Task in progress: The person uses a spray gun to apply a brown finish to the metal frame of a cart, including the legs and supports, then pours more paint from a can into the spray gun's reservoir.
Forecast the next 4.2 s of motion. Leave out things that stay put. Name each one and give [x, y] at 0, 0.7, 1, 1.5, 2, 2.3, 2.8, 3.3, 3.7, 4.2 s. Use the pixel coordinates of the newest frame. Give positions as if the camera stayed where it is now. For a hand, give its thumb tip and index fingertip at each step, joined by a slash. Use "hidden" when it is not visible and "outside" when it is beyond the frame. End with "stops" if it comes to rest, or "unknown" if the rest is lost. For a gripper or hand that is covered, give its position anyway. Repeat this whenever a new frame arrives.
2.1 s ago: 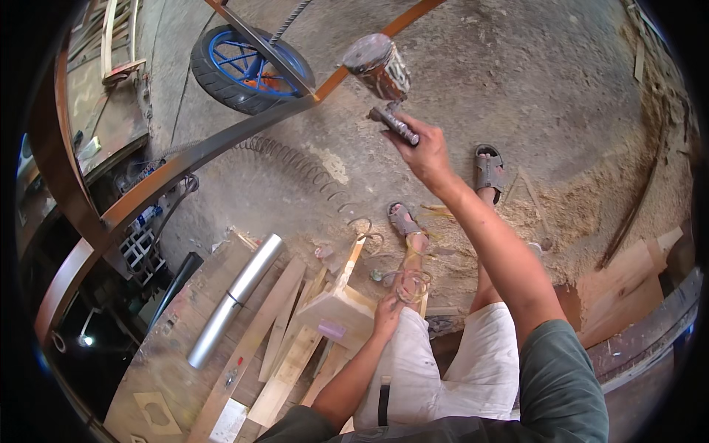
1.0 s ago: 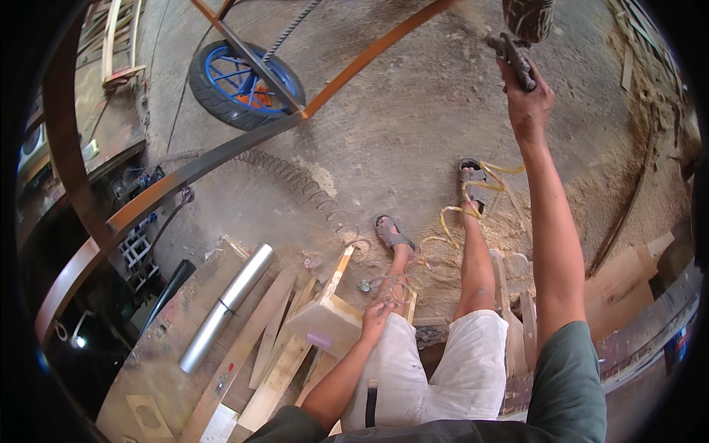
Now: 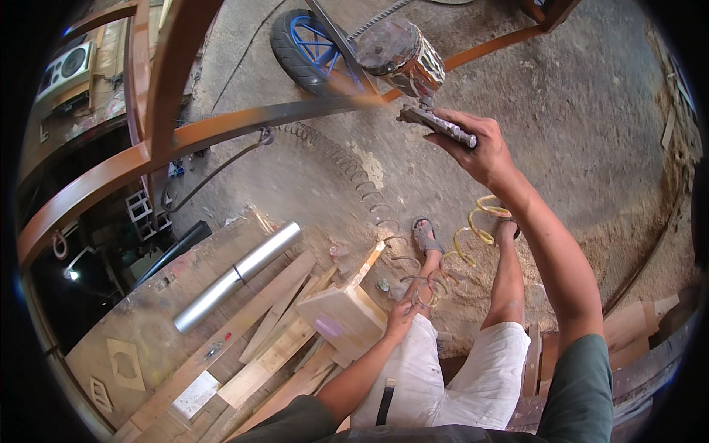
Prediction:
paint spray gun with metal cup: [421, 93] [314, 140] [396, 110] [434, 100] [417, 114] [391, 136] [282, 335] [322, 237] [383, 170] [384, 157]
yellow coiled air hose: [423, 290] [427, 281] [422, 284] [419, 288] [409, 288] [407, 282] [410, 274] [400, 278] [394, 280] [392, 281]
left hand: [419, 306]/[420, 306] [418, 301]/[420, 299] [418, 303]/[420, 303] [413, 304]/[415, 303] [406, 303]/[409, 302] [401, 296]/[399, 299] [394, 287]/[395, 285] [389, 290]/[391, 290] [387, 297]/[386, 296] [387, 297]/[388, 298]
right hand: [432, 140]/[431, 113] [393, 278]/[362, 200] [422, 188]/[416, 140] [441, 146]/[440, 121] [414, 146]/[419, 131] [391, 180]/[395, 157] [296, 349]/[274, 348] [320, 264]/[315, 253] [370, 199]/[378, 184] [372, 180]/[381, 168]

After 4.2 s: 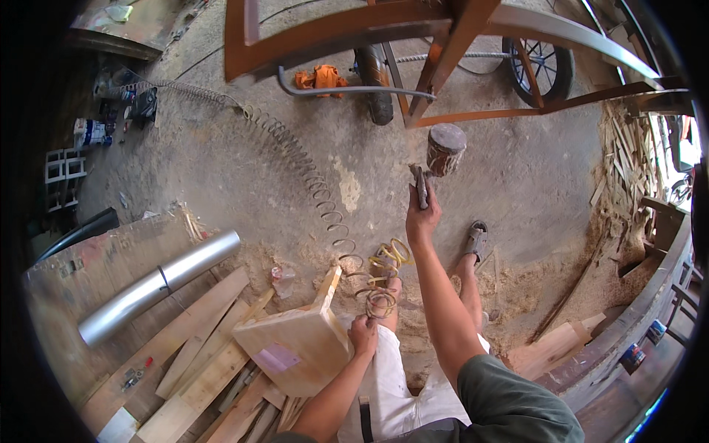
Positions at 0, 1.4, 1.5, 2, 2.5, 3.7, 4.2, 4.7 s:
paint spray gun with metal cup: [434, 168] [494, 178] [482, 181] [521, 190] [462, 247] [621, 193] [566, 304] hidden
yellow coiled air hose: [379, 301] [375, 307] [377, 310] [385, 316] [390, 321] [390, 319] [374, 328] [248, 316]
left hand: [375, 318]/[372, 320] [359, 322]/[359, 323] [364, 324]/[365, 325] [373, 327]/[372, 328] [374, 330]/[373, 330] [381, 330]/[377, 332] [357, 338]/[357, 337] [227, 320]/[239, 322]
right hand: [414, 187]/[425, 178] [452, 250]/[477, 212] [432, 270]/[465, 224] [476, 267]/[501, 228] [424, 356]/[451, 304] [560, 287]/[588, 239] [494, 402]/[537, 372] unknown

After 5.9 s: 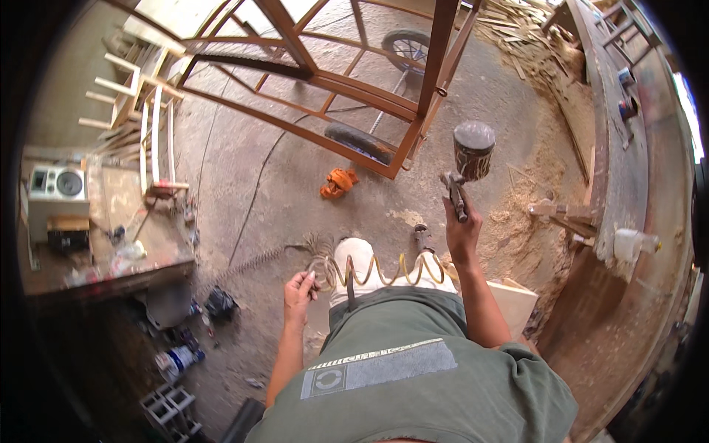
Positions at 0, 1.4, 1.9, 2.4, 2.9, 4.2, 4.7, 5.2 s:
paint spray gun with metal cup: [465, 173] [428, 189] [411, 184] [407, 180] [395, 180] [389, 207] [367, 223] [359, 216]
yellow coiled air hose: [326, 272] [312, 261] [295, 249] [288, 237] [281, 224] [292, 221] [291, 217] [281, 223]
left hand: [313, 276]/[317, 280] [304, 267]/[302, 269] [285, 253]/[286, 254] [275, 243]/[277, 244] [269, 228]/[269, 230] [277, 230]/[278, 231] [275, 223]/[276, 224] [267, 229]/[269, 231]
right hand: [447, 201]/[457, 185] [411, 198]/[419, 195] [398, 187]/[404, 187] [396, 176]/[401, 179] [381, 174]/[384, 175] [371, 195]/[377, 196] [349, 210]/[360, 213] [338, 208]/[347, 210]

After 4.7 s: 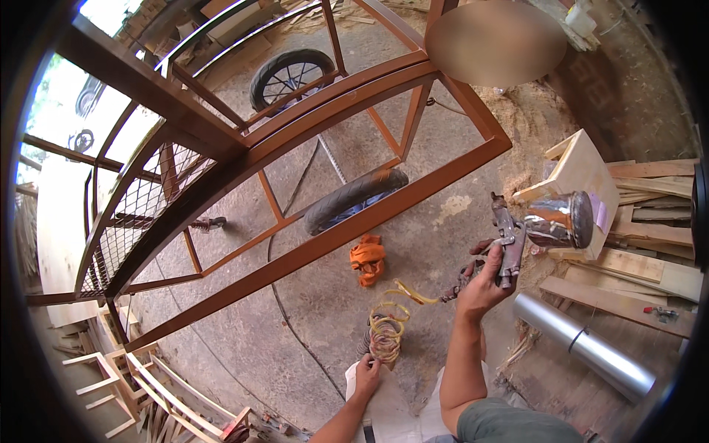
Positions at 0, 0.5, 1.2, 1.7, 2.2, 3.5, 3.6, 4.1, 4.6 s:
paint spray gun with metal cup: [530, 228] [493, 241] [618, 155] [600, 104] [505, 39] [567, 61] [588, 82] [643, 104] [670, 217]
yellow coiled air hose: [384, 337] [385, 352] [475, 339] [530, 323] [525, 317] [529, 303] [533, 305] [521, 333] [472, 422]
left hand: [379, 359]/[381, 358] [381, 373]/[383, 372] [471, 344]/[468, 351] [525, 334]/[521, 333] [531, 328]/[528, 327] [527, 316]/[524, 317] [529, 315]/[528, 316] [510, 350]/[506, 350] [462, 434]/[464, 424]
right hand: [497, 245]/[501, 234] [463, 265]/[469, 254] [612, 194]/[610, 176] [621, 149]/[604, 129] [512, 64]/[506, 62] [589, 105]/[576, 85] [601, 120]/[589, 100] [646, 157]/[639, 146] [658, 270]/[652, 241]

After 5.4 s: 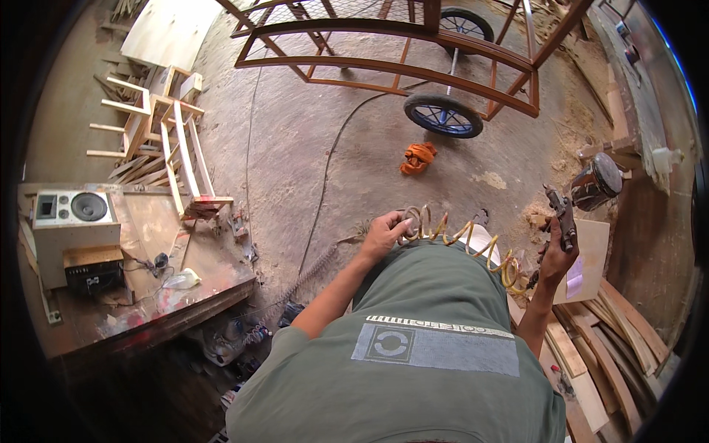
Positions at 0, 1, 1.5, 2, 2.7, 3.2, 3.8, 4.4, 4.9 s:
paint spray gun with metal cup: [576, 199] [608, 181] [634, 162] [619, 107] [517, 72] [483, 81] [422, 50] [458, 65] [485, 79]
yellow coiled air hose: [417, 224] [457, 215] [534, 188] [559, 158] [567, 154] [566, 152] [558, 148] [571, 151] [571, 152]
left hand: [409, 221]/[412, 222] [454, 213]/[452, 213] [545, 193]/[540, 193] [564, 159]/[563, 164] [572, 152]/[574, 157] [570, 150]/[573, 152] [563, 148]/[567, 150] [575, 152]/[579, 152] [576, 150]/[579, 152]
right hand: [555, 219]/[557, 212] [592, 200]/[589, 194] [627, 176]/[624, 175] [618, 123]/[616, 118] [531, 82]/[524, 78] [487, 85]/[481, 83] [434, 65]/[428, 62] [480, 81]/[473, 80] [491, 85]/[484, 83]

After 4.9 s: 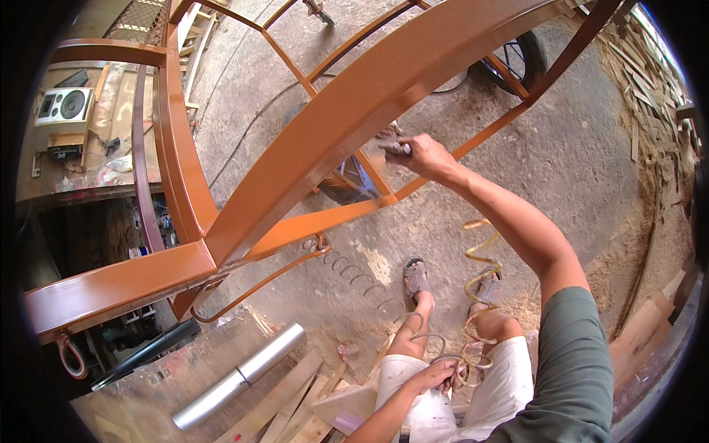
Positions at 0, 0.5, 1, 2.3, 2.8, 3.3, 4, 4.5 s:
paint spray gun with metal cup: [392, 142] [332, 43] [481, 121] [509, 78] [571, 174] [638, 280] hidden hidden
yellow coiled air hose: [452, 361] [446, 350] [442, 361] [443, 358] [434, 358] [418, 352] [373, 395] [369, 396]
left hand: [460, 368]/[464, 374] [446, 360]/[451, 362] [450, 368]/[451, 374] [446, 361]/[445, 368] [437, 365]/[441, 370] [413, 358]/[417, 362] [349, 395]/[355, 394] [341, 397]/[355, 397]
right hand: [391, 160]/[389, 148] [345, 89]/[346, 77] [467, 155]/[474, 139] [493, 96]/[505, 90] [547, 190]/[558, 182] [605, 311]/[620, 291] unknown

